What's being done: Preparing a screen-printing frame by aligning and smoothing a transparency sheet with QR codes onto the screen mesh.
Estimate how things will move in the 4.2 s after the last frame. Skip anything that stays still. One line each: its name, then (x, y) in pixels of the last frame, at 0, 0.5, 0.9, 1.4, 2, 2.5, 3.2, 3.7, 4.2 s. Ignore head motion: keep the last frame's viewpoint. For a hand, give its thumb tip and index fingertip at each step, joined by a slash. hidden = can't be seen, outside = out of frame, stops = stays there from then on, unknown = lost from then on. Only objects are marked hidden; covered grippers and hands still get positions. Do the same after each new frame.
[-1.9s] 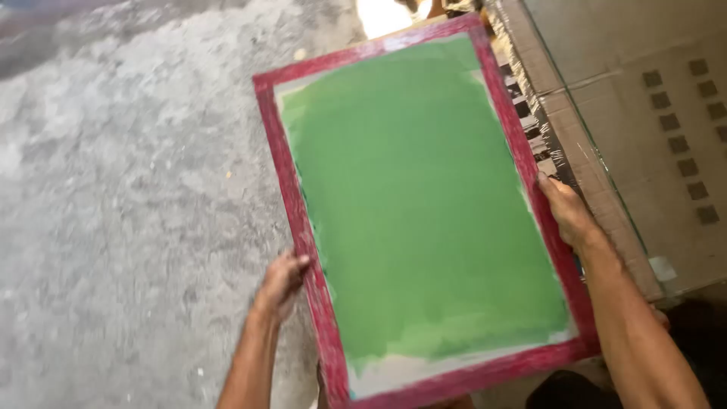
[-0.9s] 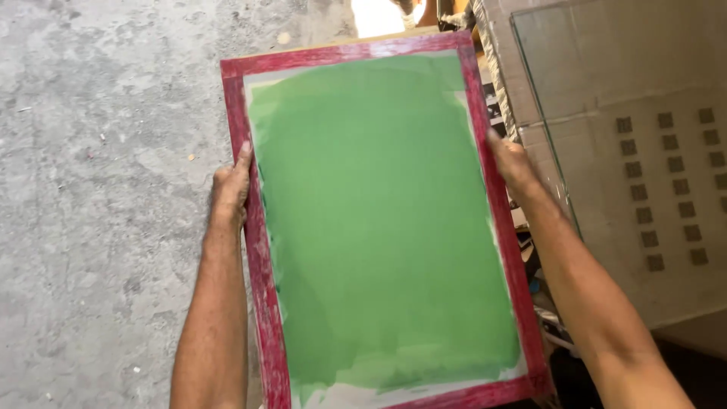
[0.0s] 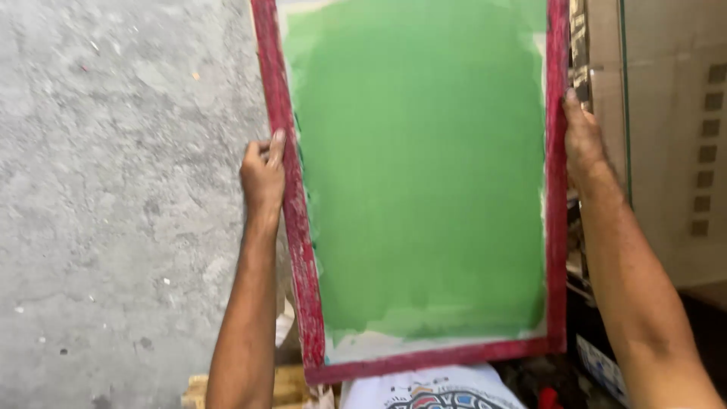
red screen-printing frame with green mesh: (420, 165) (420, 169) (417, 174) (394, 174) (484, 191) stops
transparency sheet with QR codes: (713, 153) (713, 153) (713, 153) (713, 153) (713, 153) outside outside hidden hidden
left hand: (280, 134)/(274, 147) (286, 205)/(300, 213) (278, 197)/(284, 212) (265, 199)/(273, 206) (464, 226)/(461, 225) (618, 202)/(595, 186) (678, 256)/(676, 217) outside outside/(725, 202)
right hand: (571, 92)/(551, 99) (560, 165)/(540, 159) (550, 153)/(533, 151) (546, 144)/(534, 150) outside outside outside outside outside

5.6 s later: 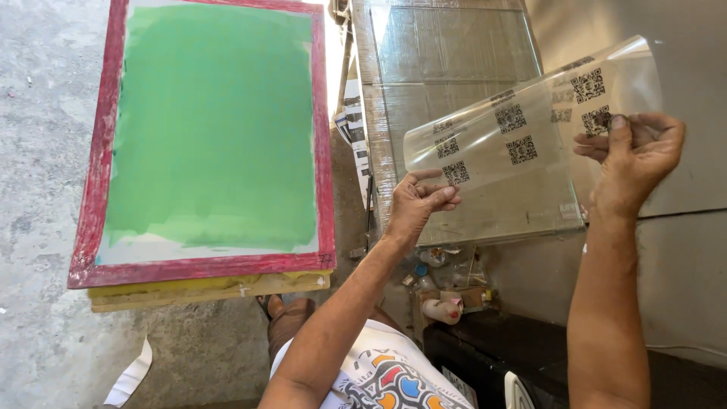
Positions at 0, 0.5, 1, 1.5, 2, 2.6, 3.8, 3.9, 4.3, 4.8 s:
transparency sheet with QR codes: (517, 108) (492, 105) (461, 100) (315, 61) outside (238, 117) (242, 93) (241, 92) (232, 80) (230, 72)
left hand: (448, 190)/(438, 172) (422, 182)/(423, 178) (386, 169)/(392, 167) (214, 92)/(217, 80) (74, 72)/(62, 38) (160, 174)/(164, 175) (154, 143)/(155, 145) (153, 141)/(154, 144) (141, 127)/(140, 129) (141, 123)/(139, 125)
right hand: (619, 122)/(637, 119) (593, 118)/(614, 112) (557, 117)/(573, 113) (405, 73)/(416, 59) (291, 78)/(301, 57) (305, 180)/(311, 173) (313, 153)/(317, 162) (312, 152)/(317, 161) (305, 142)/(311, 152) (301, 134)/(307, 144)

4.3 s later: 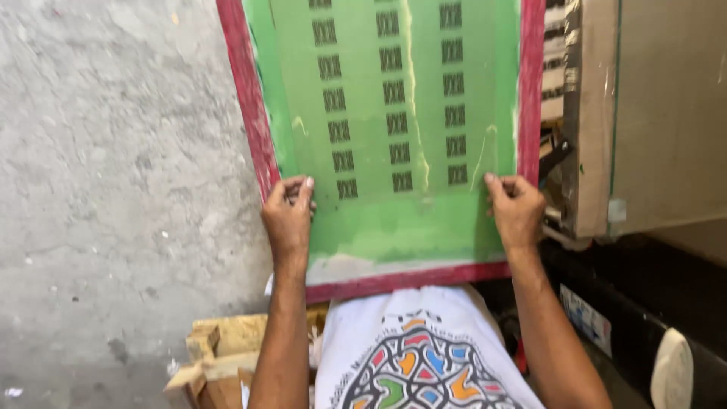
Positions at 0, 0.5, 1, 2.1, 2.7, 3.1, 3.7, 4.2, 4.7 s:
transparency sheet with QR codes: (393, 92) (392, 84) (412, 117) (401, 112) (411, 109) (409, 111) (402, 112) (402, 115) (392, 84)
left hand: (310, 180)/(307, 180) (308, 175)/(305, 175) (332, 199)/(329, 198) (325, 203)/(322, 200) (328, 193)/(326, 191) (329, 196)/(326, 194) (325, 199)/(322, 199) (324, 196)/(321, 197) (312, 169)/(308, 170)
right hand: (490, 176)/(493, 185) (487, 167)/(492, 177) (506, 199)/(508, 207) (499, 187)/(502, 198) (498, 193)/(502, 204) (499, 192)/(505, 203) (493, 189)/(498, 201) (490, 192)/(494, 204) (480, 166)/(487, 177)

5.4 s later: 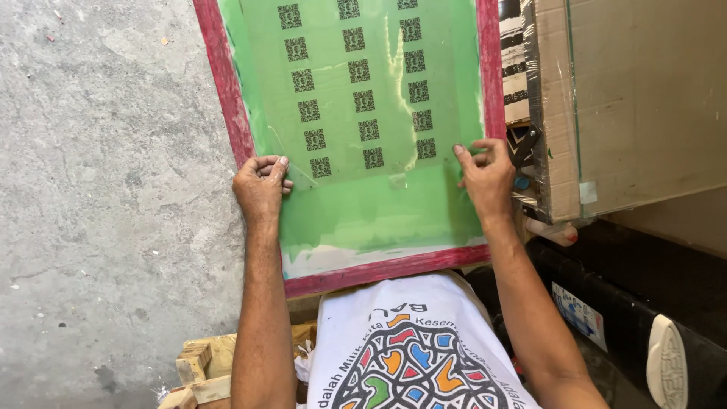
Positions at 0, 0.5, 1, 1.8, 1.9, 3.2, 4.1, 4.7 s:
transparency sheet with QR codes: (359, 70) (367, 58) (364, 61) (380, 87) (382, 89) (379, 94) (378, 92) (370, 70)
left hand: (284, 159)/(281, 160) (286, 149)/(282, 151) (286, 152)/(283, 155) (304, 173)/(302, 174) (306, 176)/(305, 177) (307, 176)/(304, 178) (306, 177)/(303, 180) (295, 157)/(290, 162)
right hand: (454, 151)/(467, 153) (389, 212)/(398, 177) (434, 175)/(447, 148) (480, 160)/(490, 150) (481, 162)/(490, 154) (477, 162)/(483, 160) (477, 160)/(484, 159) (469, 139)/(473, 140)

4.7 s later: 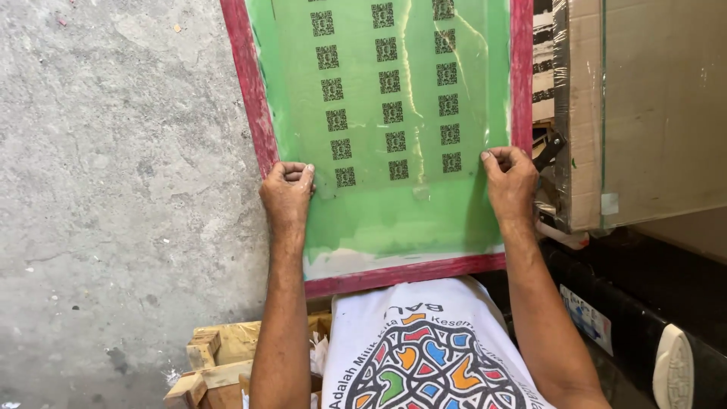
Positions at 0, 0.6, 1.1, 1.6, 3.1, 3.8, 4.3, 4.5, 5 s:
transparency sheet with QR codes: (390, 82) (390, 81) (403, 104) (406, 112) (375, 80) stops
left hand: (311, 167)/(306, 170) (313, 168)/(307, 170) (324, 183)/(317, 184) (327, 190)/(321, 192) (345, 157)/(329, 116) (347, 163)/(346, 105) (347, 163)/(346, 103) (350, 164)/(347, 103) (362, 191)/(361, 133)
right hand: (486, 154)/(490, 154) (488, 153)/(493, 153) (499, 175)/(507, 175) (499, 185)/(505, 183) (417, 200)/(418, 184) (386, 211)/(402, 169) (398, 224)/(390, 183) (407, 246)/(391, 208) (427, 242)/(408, 202)

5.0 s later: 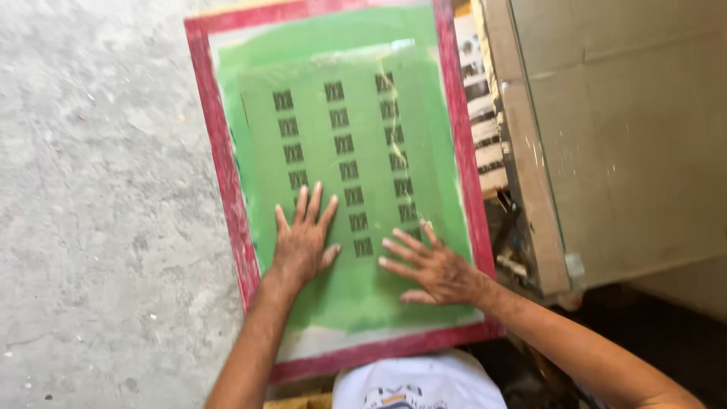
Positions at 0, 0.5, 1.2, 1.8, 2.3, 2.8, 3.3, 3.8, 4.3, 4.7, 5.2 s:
transparency sheet with QR codes: (349, 170) (349, 170) (349, 170) (380, 155) (379, 157) (373, 145) (370, 139) (362, 117) (355, 117) (349, 126) (370, 146)
left hand: (336, 248)/(333, 195) (442, 264)/(414, 229) (451, 274)/(416, 238) (448, 278)/(413, 242) (446, 280)/(411, 245) (366, 108)/(342, 65) (347, 62)/(340, 59) (339, 59)/(338, 53) (332, 51)/(337, 51) (334, 52)/(343, 49) (379, 164)/(356, 119)
right hand: (398, 298)/(378, 259) (373, 114)/(360, 77) (367, 60)/(370, 39) (369, 17)/(364, 37) (360, 24)/(362, 52) (365, 36)/(352, 51) (368, 80)/(354, 67) (361, 79)/(361, 71) (356, 63)/(357, 53) (364, 38)/(363, 30) (367, 13)/outside

